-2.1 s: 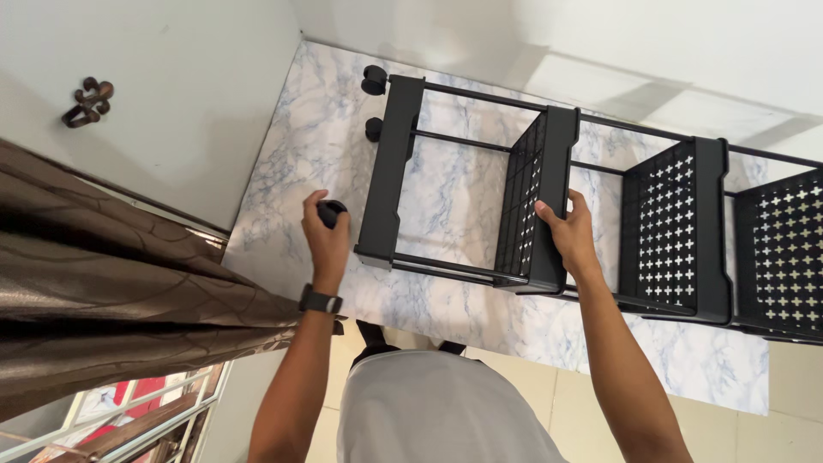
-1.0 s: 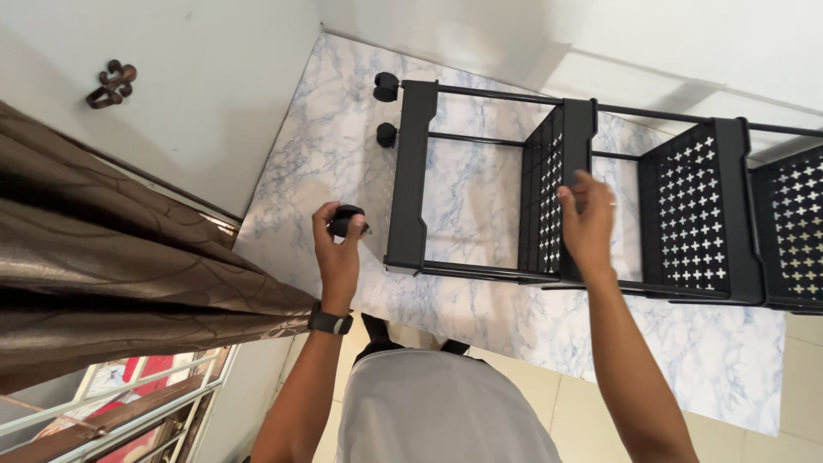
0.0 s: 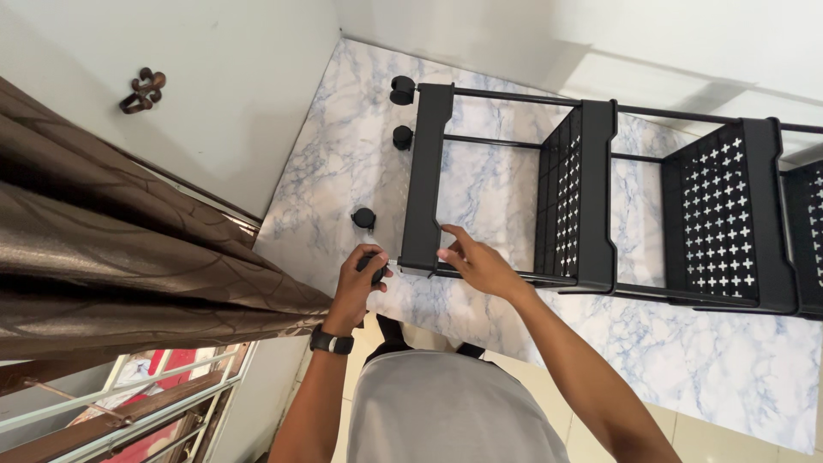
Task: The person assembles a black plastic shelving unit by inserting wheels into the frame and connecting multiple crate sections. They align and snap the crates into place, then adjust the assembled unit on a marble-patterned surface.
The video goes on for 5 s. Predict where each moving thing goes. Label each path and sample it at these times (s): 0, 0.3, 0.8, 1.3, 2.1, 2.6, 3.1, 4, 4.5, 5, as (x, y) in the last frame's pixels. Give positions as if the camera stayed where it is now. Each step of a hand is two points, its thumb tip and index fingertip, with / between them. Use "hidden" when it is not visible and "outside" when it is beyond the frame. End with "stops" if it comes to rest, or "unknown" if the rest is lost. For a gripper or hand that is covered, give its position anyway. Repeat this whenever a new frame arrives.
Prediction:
black caster wheel: (373, 268) (371, 266) (371, 266) (373, 264) (375, 262) (379, 263) (370, 263) (371, 249) stops
left hand: (384, 256)/(384, 254) (383, 256)/(382, 254) (377, 251)/(382, 259) (385, 255)/(386, 261) (388, 257)/(386, 262) (388, 250)/(389, 261) (346, 257)/(360, 246) (375, 254)/(370, 236) (379, 258)/(375, 238) (363, 254)/(354, 233)
right hand: (439, 253)/(442, 229) (416, 246)/(435, 233) (400, 254)/(432, 227) stops

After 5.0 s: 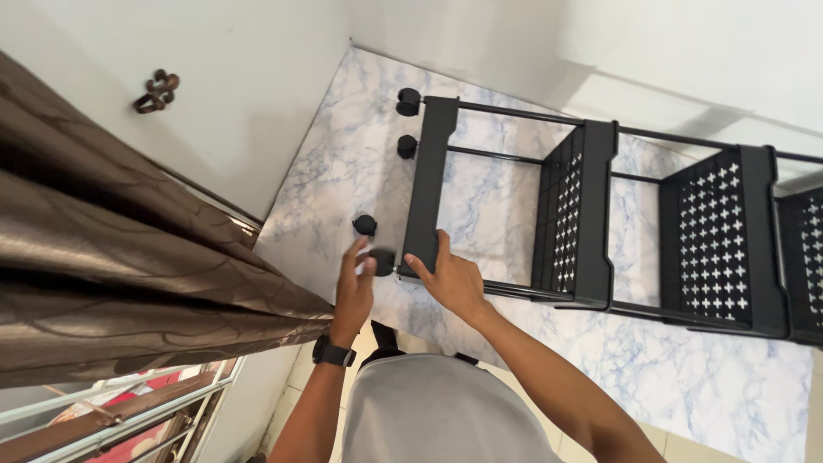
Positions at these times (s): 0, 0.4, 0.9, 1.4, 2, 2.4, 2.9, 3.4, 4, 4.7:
black four-tier shelving unit: (635, 224) (635, 224) (635, 224) (642, 223) (657, 220) (673, 226) (695, 232) (698, 203) (679, 185) (700, 204)
black caster wheel: (381, 261) (383, 269) (383, 269) (377, 273) (381, 248) (384, 201) (411, 121) (431, 74) (429, 50) (431, 92)
left hand: (372, 260)/(364, 238) (389, 297)/(394, 282) (454, 292)/(428, 270) (453, 289)/(417, 270) (457, 285)/(415, 272) (467, 275)/(414, 243) (468, 259)/(400, 213) (465, 212)/(427, 164) (367, 235)/(381, 206) (378, 247)/(358, 224)
right hand: (408, 258)/(442, 231) (473, 289)/(488, 273) (553, 326)/(570, 318) (573, 316)/(580, 306) (594, 307)/(595, 309) (618, 296)/(619, 300) (673, 252)/(679, 242) (683, 190)/(695, 185) (683, 158)/(694, 153) (706, 188)/(715, 181)

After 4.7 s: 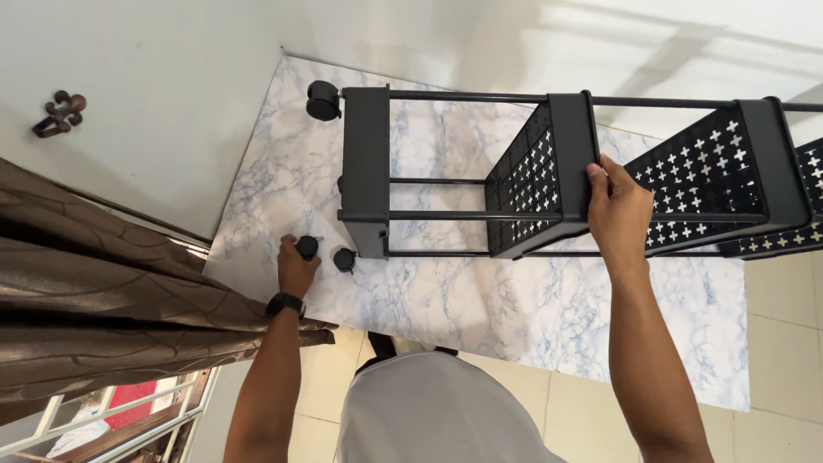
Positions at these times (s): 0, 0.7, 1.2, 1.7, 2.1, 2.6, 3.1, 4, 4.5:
black caster wheel: (306, 247) (352, 259) (402, 281) (422, 275) (406, 276) (392, 283) (414, 285) (423, 287) (401, 278)
left hand: (319, 256)/(295, 236) (325, 263)/(341, 245) (398, 290)/(395, 266) (424, 293)/(406, 273) (415, 292)/(392, 274) (405, 299)/(385, 263) (407, 302)/(396, 270) (417, 302)/(402, 283) (406, 297)/(394, 263)
right hand: (594, 166)/(603, 158) (415, 295)/(406, 266) (410, 293)/(393, 274) (434, 278)/(416, 281) (424, 285)/(406, 288) (413, 289)/(402, 266) (412, 307)/(406, 260) (411, 294)/(413, 278) (413, 296)/(408, 270)

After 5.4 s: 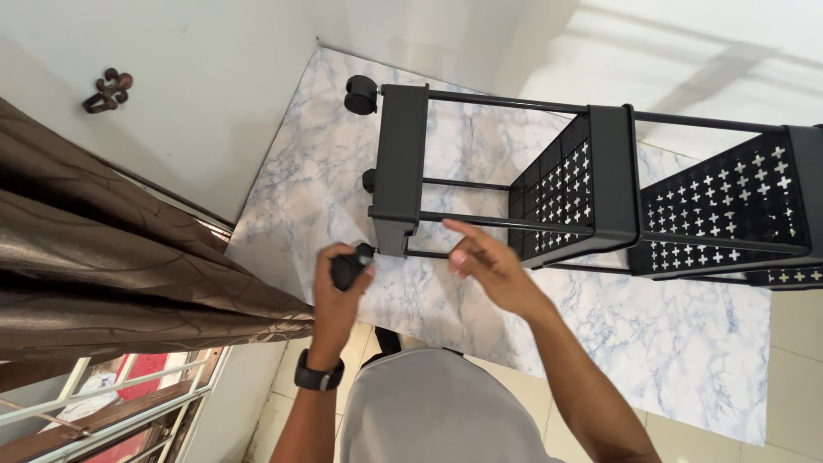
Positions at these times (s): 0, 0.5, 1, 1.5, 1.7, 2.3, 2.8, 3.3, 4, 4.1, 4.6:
black four-tier shelving unit: (622, 193) (622, 193) (622, 193) (614, 182) (611, 177) (607, 172) (608, 171) (612, 168) (612, 177) stops
black caster wheel: (361, 94) (361, 94) (361, 94) (351, 80) (346, 76) (342, 69) (343, 71) (348, 67) (352, 73) (353, 74) (348, 78)
black caster wheel: (347, 270) (343, 221) (349, 211) (344, 206) (335, 204) (336, 202) (337, 207) (343, 209) (345, 209) (346, 207) (343, 202)
left hand: (374, 269)/(354, 253) (367, 217)/(350, 201) (373, 214)/(359, 196) (363, 205)/(360, 195) (355, 196)/(355, 195) (355, 197)/(355, 192) (359, 202)/(353, 196) (363, 207)/(357, 199) (366, 207)/(361, 200) (368, 205)/(363, 200) (315, 210)/(323, 178)
right hand: (455, 259)/(446, 224) (481, 195)/(474, 172) (469, 195)/(459, 177) (438, 189)/(438, 175) (405, 187)/(422, 193) (394, 163)/(413, 179) (395, 165)/(426, 180) (398, 163)/(428, 181) (401, 164)/(429, 180) (401, 164)/(428, 178) (397, 168)/(427, 185)

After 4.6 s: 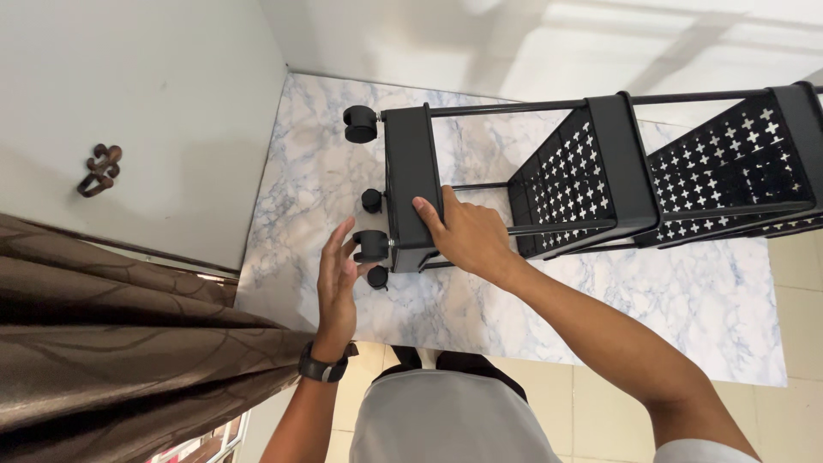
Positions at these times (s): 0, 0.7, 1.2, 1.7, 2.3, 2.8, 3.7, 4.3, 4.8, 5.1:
black four-tier shelving unit: (634, 177) (640, 186) (678, 186) (715, 180) (687, 187) (686, 182) (661, 229) (614, 218) (586, 207) (588, 205)
black caster wheel: (360, 123) (362, 127) (387, 122) (383, 134) (375, 129) (375, 117) hidden hidden hidden hidden
black caster wheel: (370, 246) (371, 251) (385, 242) (376, 257) (353, 254) (351, 241) (380, 107) (360, 108) (350, 101) (348, 97)
left hand: (347, 261)/(345, 224) (381, 279)/(388, 275) (444, 282)/(401, 252) (441, 271)/(390, 267) (441, 274)/(400, 263) (437, 262)/(408, 256) (401, 249)/(374, 246) (363, 228)/(334, 227) (344, 209)/(316, 208) (348, 205)/(314, 201)
right hand: (419, 202)/(448, 212) (420, 214)/(445, 218) (457, 238)/(470, 229) (652, 241)/(644, 241) (733, 246)/(783, 228) (737, 234)/(761, 219) (736, 220)/(773, 205) (674, 195)/(710, 176) (658, 183)/(668, 163) (665, 183)/(667, 169)

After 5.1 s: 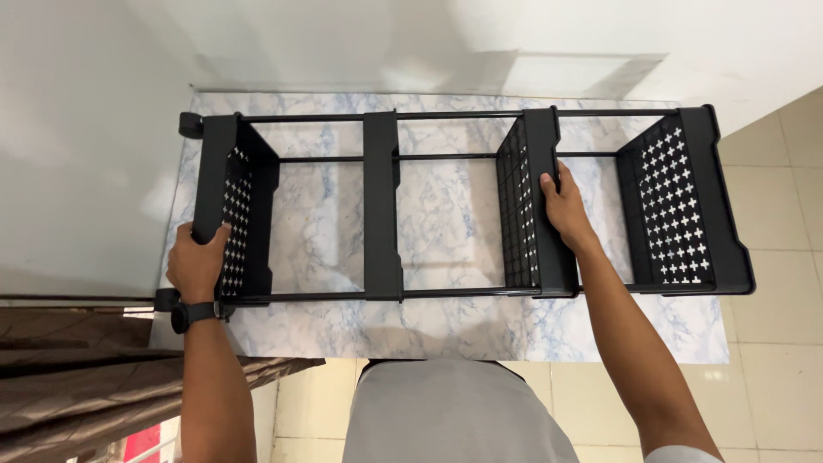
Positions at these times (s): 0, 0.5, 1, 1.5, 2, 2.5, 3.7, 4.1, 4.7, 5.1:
black four-tier shelving unit: (459, 207) (455, 208) (446, 200) (441, 196) (435, 190) (441, 187) (444, 194) (452, 192) (443, 188) (441, 189)
black caster wheel: (190, 125) (180, 129) (176, 133) (159, 132) (163, 126) (182, 116) (205, 134) (205, 130) (181, 118) (178, 116)
left hand: (228, 228)/(196, 228) (215, 251)/(170, 237) (210, 249)/(187, 237) (315, 258)/(312, 267) (320, 249)/(317, 243) (476, 269)/(461, 262) (478, 276)/(460, 274) (484, 271)/(473, 265) (492, 265)/(470, 268) (492, 265)/(466, 273)
right hand: (545, 176)/(551, 160) (542, 206)/(541, 220) (532, 199)/(532, 203) (539, 218)/(542, 222) (534, 219)/(539, 213) (571, 258)/(571, 252) (564, 264)/(560, 261) (574, 262)/(574, 257) (566, 260)/(572, 254) (564, 263)/(570, 258)

